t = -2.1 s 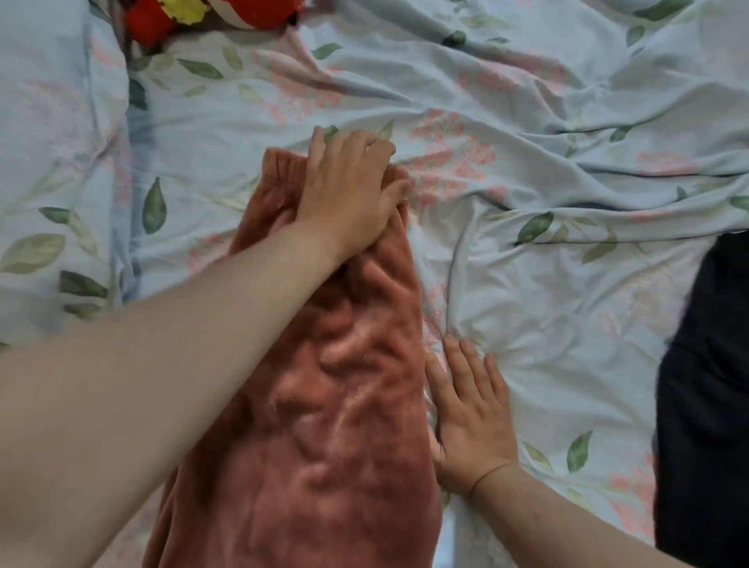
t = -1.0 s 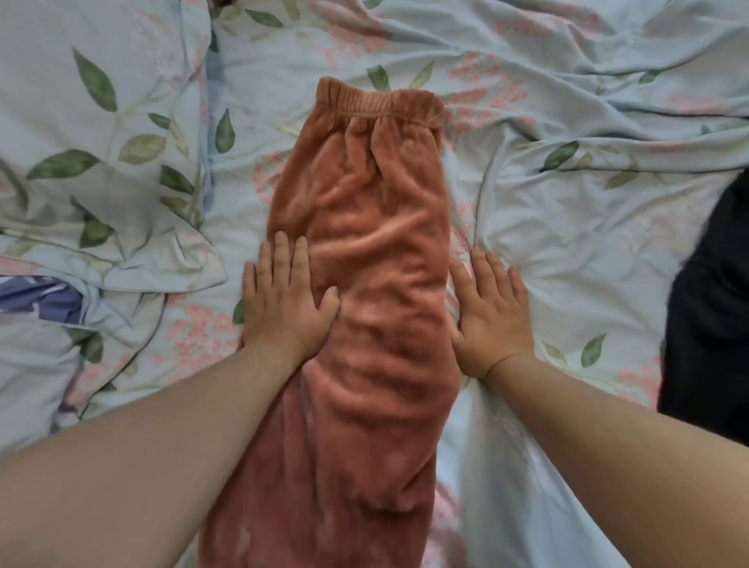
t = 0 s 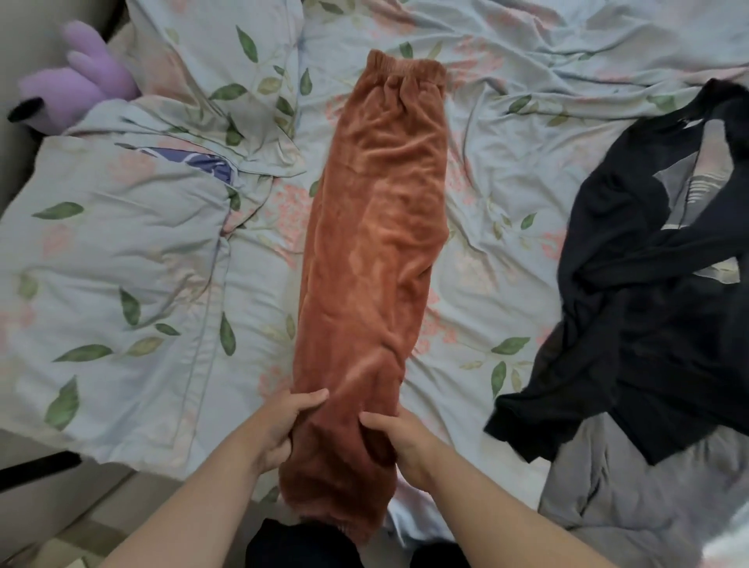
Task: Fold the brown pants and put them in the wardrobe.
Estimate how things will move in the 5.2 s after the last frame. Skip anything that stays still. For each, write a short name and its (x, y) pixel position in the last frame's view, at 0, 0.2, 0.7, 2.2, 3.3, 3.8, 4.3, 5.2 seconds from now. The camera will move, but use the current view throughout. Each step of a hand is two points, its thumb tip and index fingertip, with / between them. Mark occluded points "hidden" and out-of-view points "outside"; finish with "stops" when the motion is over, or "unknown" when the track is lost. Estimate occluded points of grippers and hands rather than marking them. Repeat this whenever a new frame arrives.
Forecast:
brown fleece pants: (366, 281) (377, 275) (393, 345) hidden (458, 563) (417, 375) (403, 374) (399, 361)
left hand: (333, 399)/(340, 392) (342, 459)/(346, 408) outside/(327, 458) unknown
right hand: (356, 422)/(354, 405) (391, 422)/(384, 412) (449, 532)/(440, 460) unknown

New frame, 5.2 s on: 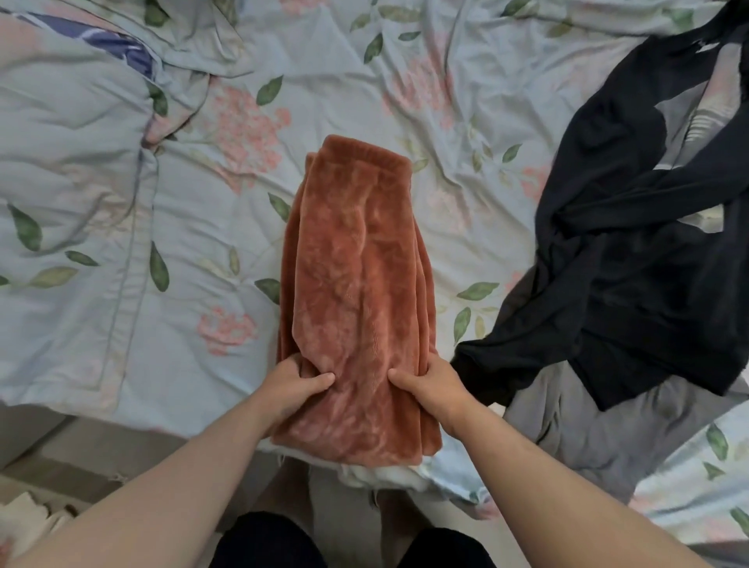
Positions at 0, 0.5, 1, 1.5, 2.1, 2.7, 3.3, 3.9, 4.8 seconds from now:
brown fleece pants: (357, 305) (355, 311) (355, 318) (355, 458) (341, 354) (344, 343) (347, 339) (348, 340) (265, 423)
left hand: (340, 373)/(328, 355) (301, 392)/(287, 396) (311, 422)/(312, 421) (310, 564)/(296, 555) (288, 328)/(271, 300) (336, 326)/(328, 282) (338, 325)/(329, 286) (340, 327)/(332, 286) (180, 423)/(235, 391)
right hand: (385, 367)/(394, 352) (403, 374)/(414, 371) (399, 420)/(403, 416) (414, 554)/(421, 532) (384, 325)/(405, 274) (352, 330)/(364, 285) (355, 329)/(366, 285) (354, 331)/(364, 285) (312, 391)/(315, 369)

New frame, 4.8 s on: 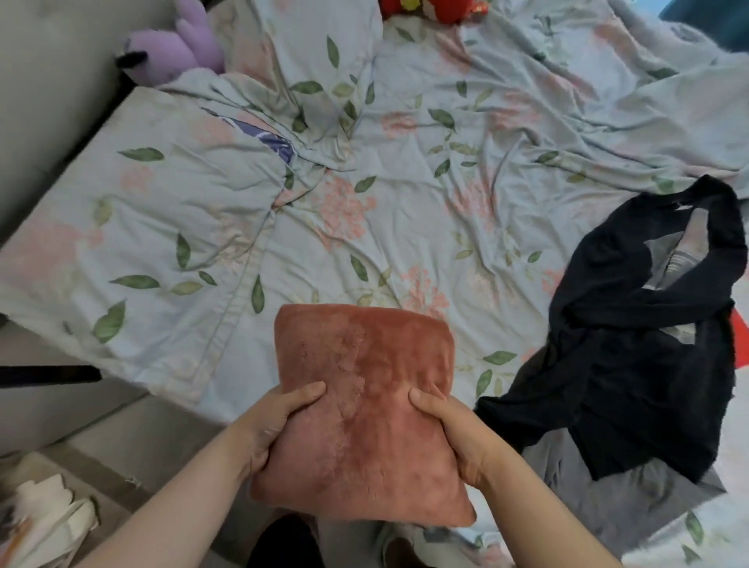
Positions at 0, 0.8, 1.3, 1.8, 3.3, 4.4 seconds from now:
brown fleece pants: (364, 412) outside hidden hidden hidden hidden

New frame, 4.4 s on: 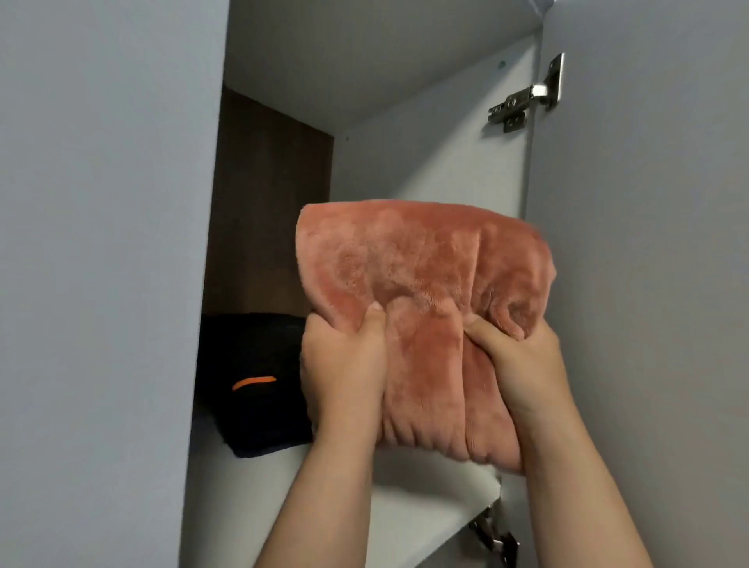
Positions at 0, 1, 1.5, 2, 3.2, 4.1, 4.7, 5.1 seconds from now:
brown fleece pants: (424, 328) (286, 314) (296, 325) (282, 344) (291, 312) (297, 319) stops
left hand: (372, 298)/(349, 314) (237, 290)/(223, 297) (270, 298)/(265, 281) (268, 306)/(243, 299) (333, 301)/(317, 296) (445, 471)/(438, 427) outside outside
right hand: (454, 313)/(467, 294) (316, 295)/(320, 278) (316, 277)/(314, 259) (290, 304)/(284, 301) (369, 303)/(361, 306) (485, 491)/(482, 441) outside/(499, 554) outside

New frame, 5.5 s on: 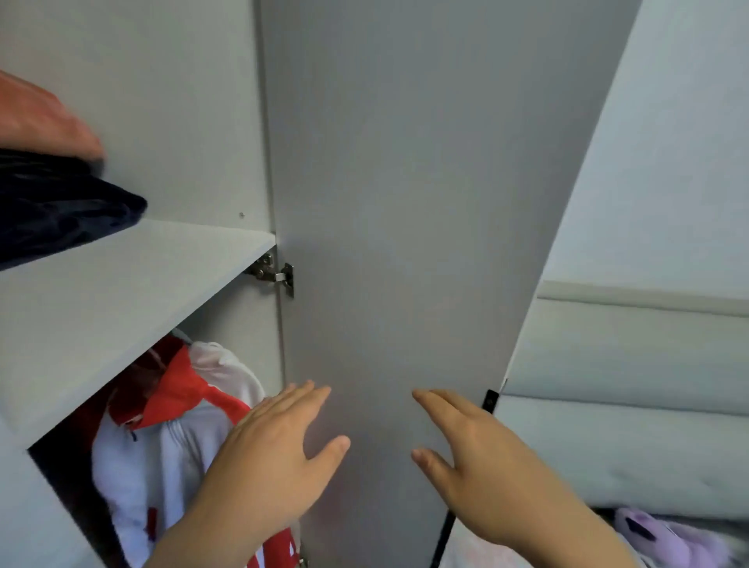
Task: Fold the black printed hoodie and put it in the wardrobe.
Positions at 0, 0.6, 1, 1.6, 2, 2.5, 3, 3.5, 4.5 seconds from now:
left hand: (348, 435)/(333, 364) outside/(603, 513) (665, 556)/(672, 495) outside/(747, 550) outside unknown
right hand: (409, 435)/(409, 369) (604, 509)/(602, 448) (672, 527)/(670, 478) outside outside unknown

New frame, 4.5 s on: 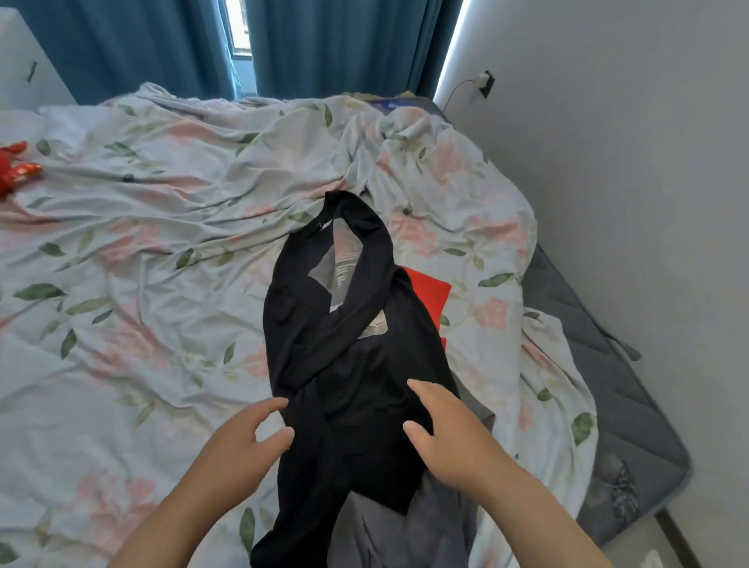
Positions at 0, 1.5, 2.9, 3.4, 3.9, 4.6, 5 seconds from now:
left hand: (290, 425)/(292, 392) (298, 326)/(307, 321) unknown
right hand: (407, 415)/(409, 371) (359, 438)/(377, 454) outside unknown

